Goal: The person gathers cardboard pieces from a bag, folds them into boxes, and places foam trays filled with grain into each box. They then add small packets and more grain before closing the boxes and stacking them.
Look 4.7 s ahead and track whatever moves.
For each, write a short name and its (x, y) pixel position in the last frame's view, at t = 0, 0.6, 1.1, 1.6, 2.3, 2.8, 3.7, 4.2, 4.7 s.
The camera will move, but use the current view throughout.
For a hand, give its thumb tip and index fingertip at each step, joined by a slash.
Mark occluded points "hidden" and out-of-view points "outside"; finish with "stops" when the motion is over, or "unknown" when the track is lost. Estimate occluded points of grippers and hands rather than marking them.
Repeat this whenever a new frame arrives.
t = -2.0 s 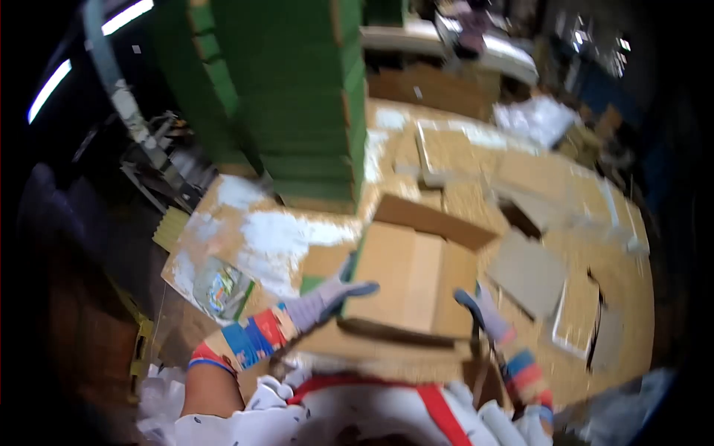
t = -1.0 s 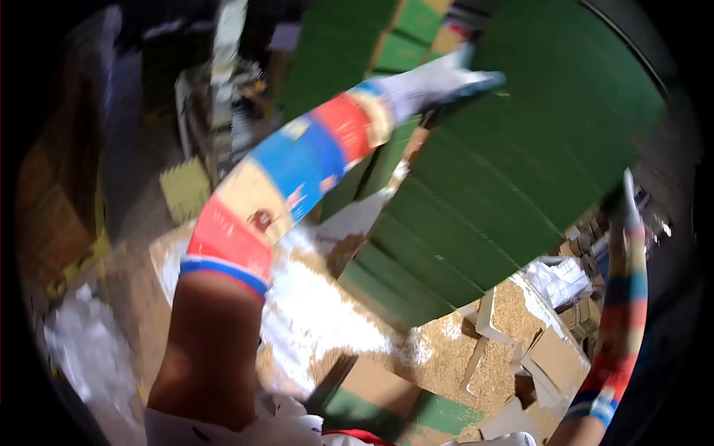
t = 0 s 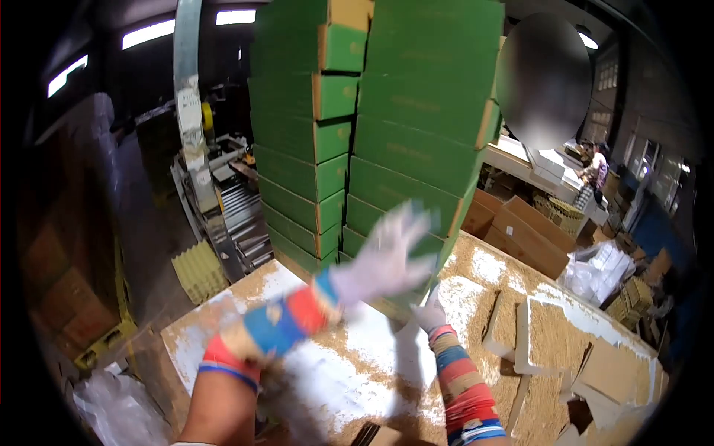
stack of green boxes: (418, 151) (417, 201) stops
foam tray of grain: (547, 337) (547, 337) (547, 337) (547, 337) (547, 337) (547, 337) (546, 335) (575, 384) outside
left hand: (427, 266)/(422, 218) outside outside outside outside outside/(388, 441) outside outside/(417, 445) outside
right hand: (406, 308)/(437, 284) outside unknown

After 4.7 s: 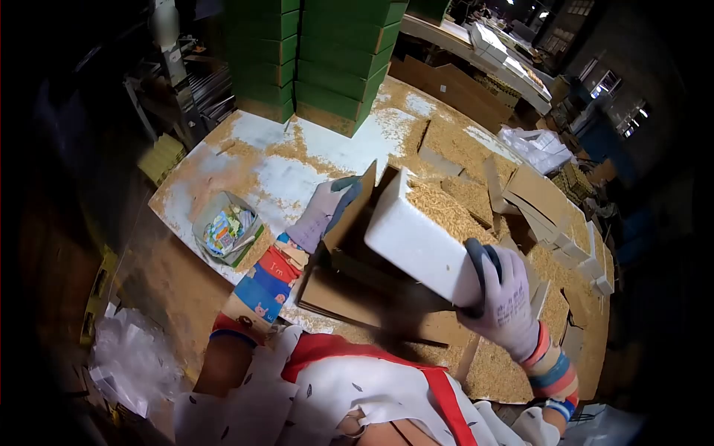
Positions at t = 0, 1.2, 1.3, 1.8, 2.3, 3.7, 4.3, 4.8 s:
green cardboard box: (368, 262) (419, 239) (422, 243) (407, 240) (407, 240) (381, 153) (325, 141) (325, 141)
green cardboard box: (374, 312) (374, 312) (374, 312) (374, 312) (374, 312) (374, 312) (396, 276) (412, 247)
foam tray of grain: (430, 234) (404, 249) (402, 254) (402, 254) (402, 254) hidden hidden hidden
grey cardboard sheet: (517, 276) (517, 276) (517, 276) (517, 276) (513, 269) (373, 143) (326, 138) (326, 138)
left hand: (359, 186)/(359, 182) (385, 204)/(390, 174) (396, 225)/(419, 192) (498, 248)/(523, 223) (410, 232)/(427, 187) (302, 172)/(302, 172) (348, 309)/(364, 283) (393, 196)/(398, 187)
right hand: (465, 307)/(473, 247) (402, 282)/(396, 267) (446, 267)/(443, 252) (517, 272)/(520, 264) (495, 281)/(504, 272) (428, 179)/(418, 171) (410, 329)/(410, 282) (460, 274)/(488, 241)

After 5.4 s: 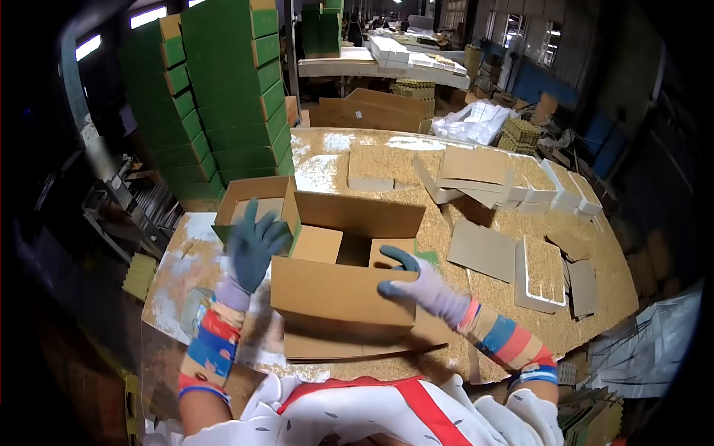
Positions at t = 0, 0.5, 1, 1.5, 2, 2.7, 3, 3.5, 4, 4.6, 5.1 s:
green cardboard box: (348, 265) (341, 286) (332, 284) (323, 294) (329, 292) (338, 287) (363, 275) (351, 322) (361, 275) stops
foam tray of grain: (414, 214) (414, 214) (414, 214) (412, 221) (397, 222) (386, 195) (403, 156) (368, 268) (350, 271) (359, 279) (359, 279)
grey cardboard sheet: (483, 250) (483, 250) (483, 250) (483, 250) (483, 250) (483, 250) (483, 250) hidden hidden (478, 242) (473, 233)
left hand: (251, 226)/(263, 203) (304, 259)/(295, 272) (285, 270)/(275, 250) (282, 270)/(267, 248) (287, 265)/(271, 244) (283, 269)/(267, 246) (308, 247)/(297, 230) (294, 241)/(294, 229) (271, 250)/(273, 239) (207, 328)/(195, 316) (198, 310)/(194, 306)
right hand: (387, 286)/(383, 253) (389, 281)/(398, 254) (412, 303)/(405, 269) (384, 211)/(391, 195) (423, 214)/(434, 214) (405, 179)/(411, 171) (439, 143)/(429, 147) (375, 238)/(364, 220) (375, 283)/(372, 265) (462, 263)/(473, 235) (476, 253)/(478, 246)

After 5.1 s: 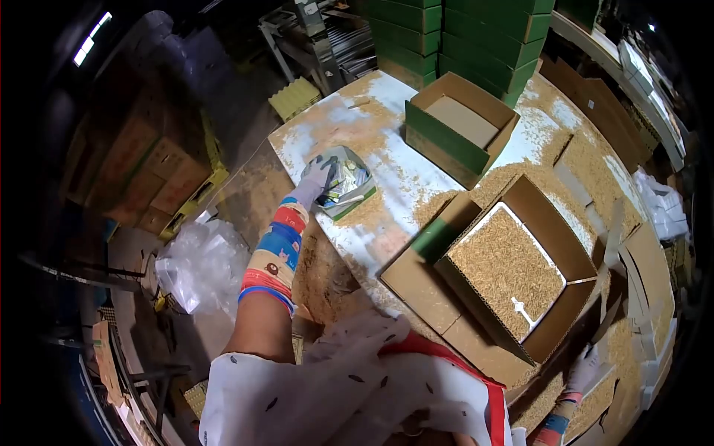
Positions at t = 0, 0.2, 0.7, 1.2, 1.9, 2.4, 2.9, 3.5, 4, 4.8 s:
green cardboard box: (515, 268) (515, 268) (519, 267) (520, 270) (543, 120) (468, 103) stops
green cardboard box: (446, 301) (446, 301) (446, 301) (446, 301) (446, 301) (446, 301) (486, 276) (492, 270) (489, 282) (520, 258)
grey cardboard sheet: (602, 323) (619, 304) (515, 270) (520, 272) (524, 105) (466, 100) stops
small printed packet: (335, 176) (405, 148) hidden hidden hidden hidden hidden hidden hidden hidden
left hand: (333, 168)/(332, 161) (388, 155)/(387, 148) (477, 201)/(491, 196) (496, 255)/(475, 219) (384, 105)/(393, 98) (454, 199)/(451, 158) (427, 305)/(457, 296) (508, 206)/(506, 191) (502, 223)/(511, 208) (439, 244)/(455, 211)
right hand: (588, 344)/(594, 339) (615, 333)/(626, 321) (482, 296)/(482, 275) (546, 289)/(564, 275) (553, 162)/(551, 155) (519, 186)/(530, 176) (483, 347)/(486, 328) (507, 333)/(548, 301) (527, 346)/(554, 304) (551, 342)/(572, 312)

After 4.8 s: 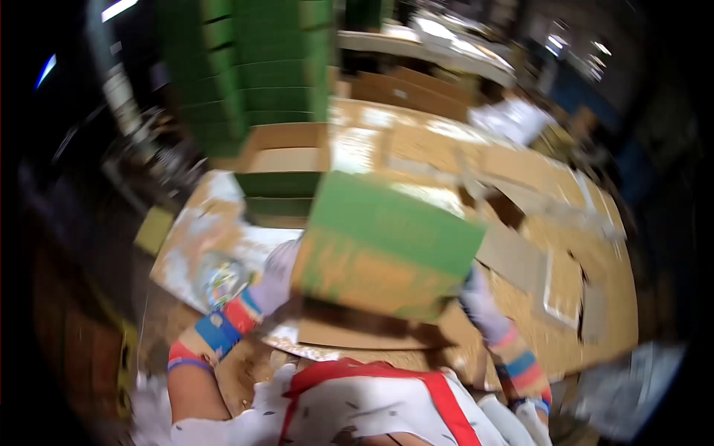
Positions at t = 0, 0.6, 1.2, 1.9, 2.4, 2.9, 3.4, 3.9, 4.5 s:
green cardboard box: (385, 245) (371, 259) (377, 270) (369, 310) (395, 277) (392, 274) (392, 274) (392, 272) (399, 274)
foam tray of grain: (563, 288) (556, 286) (558, 280) (397, 273) (378, 272) (390, 281) (390, 281) (390, 281) hidden
grey cardboard sheet: (513, 259) (513, 259) (513, 259) hidden hidden (492, 238) (501, 242) (399, 277) (398, 279)
small printed packet: hidden hidden hidden hidden hidden (218, 280) (285, 213) hidden hidden
left hand: (315, 276)/(311, 247) (336, 237)/(332, 210) (343, 243)/(340, 211) (331, 223)/(333, 214) (321, 226)/(322, 217) (211, 285)/(204, 283) (296, 238)/(288, 216) (342, 240)/(353, 227) (365, 274)/(358, 249)
right hand: (449, 276)/(452, 247) (569, 280)/(574, 291) (578, 285)/(577, 274) (419, 240)/(414, 211) (408, 275)/(398, 249) (480, 236)/(492, 213) (491, 256)/(493, 254) (378, 307)/(367, 296) (432, 290)/(435, 282)

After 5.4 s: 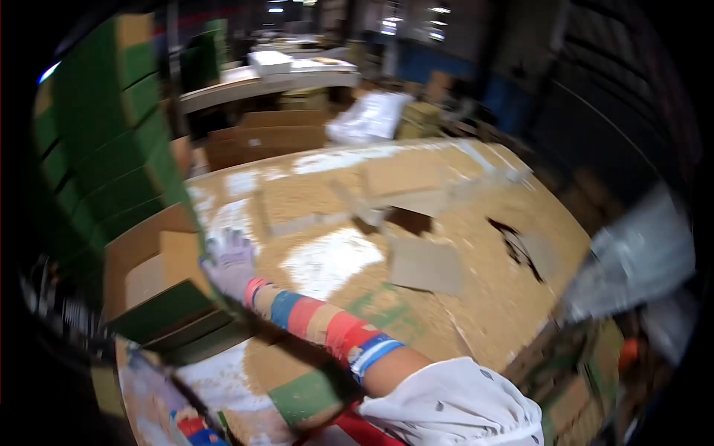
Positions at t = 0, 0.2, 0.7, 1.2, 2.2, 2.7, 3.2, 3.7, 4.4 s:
green cardboard box: (329, 362) (353, 361) (405, 356) (328, 329) (334, 349) (329, 337) (342, 338) (347, 358) (356, 363)
foam tray of grain: hidden (486, 329) (486, 329) (486, 329) (486, 329) (494, 337) (507, 336) (339, 291) (365, 318)
left hand: (164, 351)/(145, 343) (225, 380)/(189, 360) (325, 434)/(331, 392) (239, 316)/(219, 281) (281, 357)/(261, 347) (271, 344)/(262, 326) (285, 337)/(266, 315) (278, 326)/(277, 314) (263, 325)/(259, 315)
right hand: (208, 273)/(214, 256) (330, 385)/(307, 345) (399, 398)/(397, 388) (397, 380)/(398, 368) (405, 337)/(391, 312) (502, 344)/(517, 339) (541, 343)/(527, 336) (413, 296)/(382, 288) (430, 310)/(405, 309)

